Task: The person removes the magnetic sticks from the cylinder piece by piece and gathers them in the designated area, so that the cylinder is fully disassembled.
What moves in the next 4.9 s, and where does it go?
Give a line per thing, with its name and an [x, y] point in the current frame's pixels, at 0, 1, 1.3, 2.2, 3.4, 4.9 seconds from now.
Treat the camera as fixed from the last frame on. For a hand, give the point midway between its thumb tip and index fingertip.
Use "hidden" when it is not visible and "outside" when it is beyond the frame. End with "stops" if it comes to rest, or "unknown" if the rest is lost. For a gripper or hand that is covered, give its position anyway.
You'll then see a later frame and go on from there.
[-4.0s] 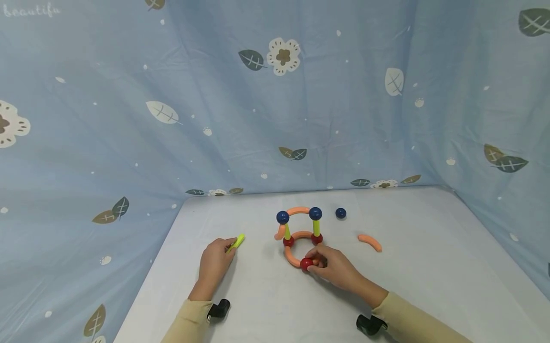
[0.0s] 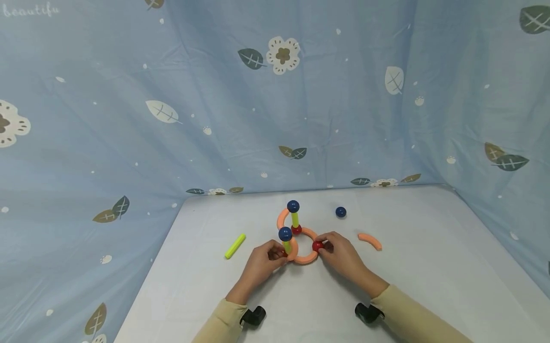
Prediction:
orange curved magnetic stick: [294, 248] [307, 250] [308, 251] [307, 250] [307, 247] [315, 244]
dark blue magnetic ball: [285, 233] [296, 240] stops
yellow-green straight magnetic stick: [288, 247] [297, 253] stops
left hand: [284, 258] [292, 265] [292, 265] [271, 246] [296, 241] [296, 241]
right hand: [317, 249] [317, 240] [317, 240] [318, 245] [301, 247] [306, 244]

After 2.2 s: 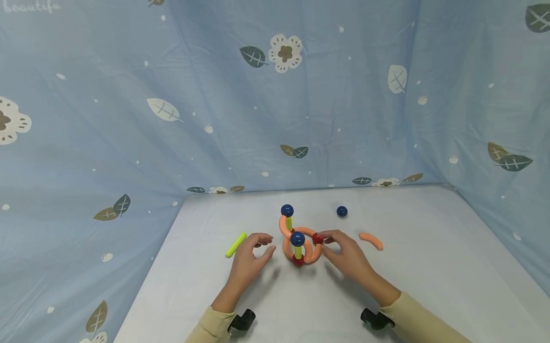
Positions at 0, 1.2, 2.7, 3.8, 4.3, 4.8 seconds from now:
orange curved magnetic stick: [308, 250] [308, 247] [316, 244] [380, 239] [394, 241] [396, 242]
left hand: [272, 245] [297, 241] stops
right hand: [319, 244] [302, 246] [308, 244] [375, 238] [391, 244] [393, 245]

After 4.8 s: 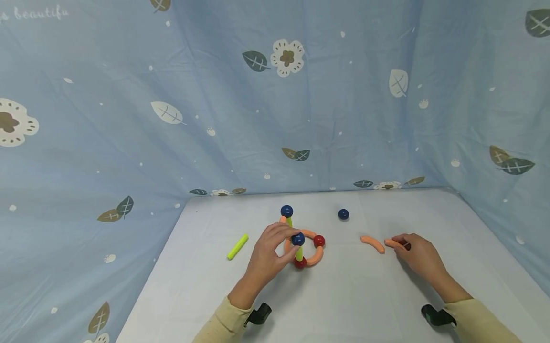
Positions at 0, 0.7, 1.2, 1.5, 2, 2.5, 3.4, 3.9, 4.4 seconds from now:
right hand: [395, 248] [395, 245] [381, 242] [367, 245] [335, 246] [305, 245] [291, 243] stops

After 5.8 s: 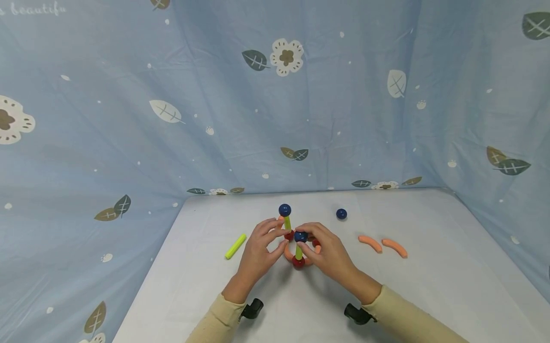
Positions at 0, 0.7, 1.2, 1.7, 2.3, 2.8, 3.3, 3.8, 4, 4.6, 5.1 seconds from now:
dark blue magnetic ball: [301, 236] [298, 237] [297, 237] [294, 238] [296, 238] [305, 233] [329, 213] stops
left hand: [286, 239] [284, 246] [292, 250] stops
right hand: [295, 241] [293, 240] [292, 240] [290, 242] [291, 242] [303, 235] [326, 215] stops

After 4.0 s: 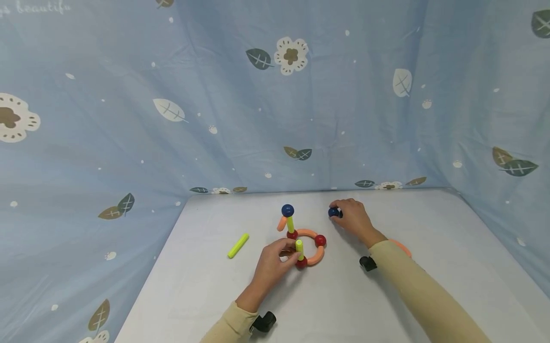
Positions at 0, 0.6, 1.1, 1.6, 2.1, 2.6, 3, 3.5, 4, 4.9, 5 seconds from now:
right hand: [331, 214] [330, 215] [329, 214] [313, 210] [288, 211] [286, 213] [286, 212] [286, 213] [292, 211] [309, 253] [309, 257]

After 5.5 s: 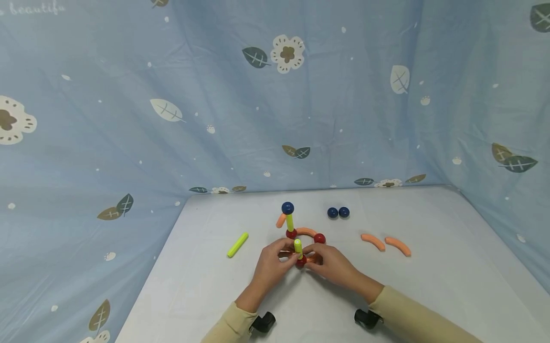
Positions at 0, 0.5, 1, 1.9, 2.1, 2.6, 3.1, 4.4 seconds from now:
yellow-green straight magnetic stick: [298, 249] [298, 249] [299, 248] [283, 251] [268, 248] [233, 243] [218, 248] [217, 251]
left hand: [297, 254] [297, 254] [297, 254] [281, 257] [266, 255] [228, 245] [212, 251] [216, 250]

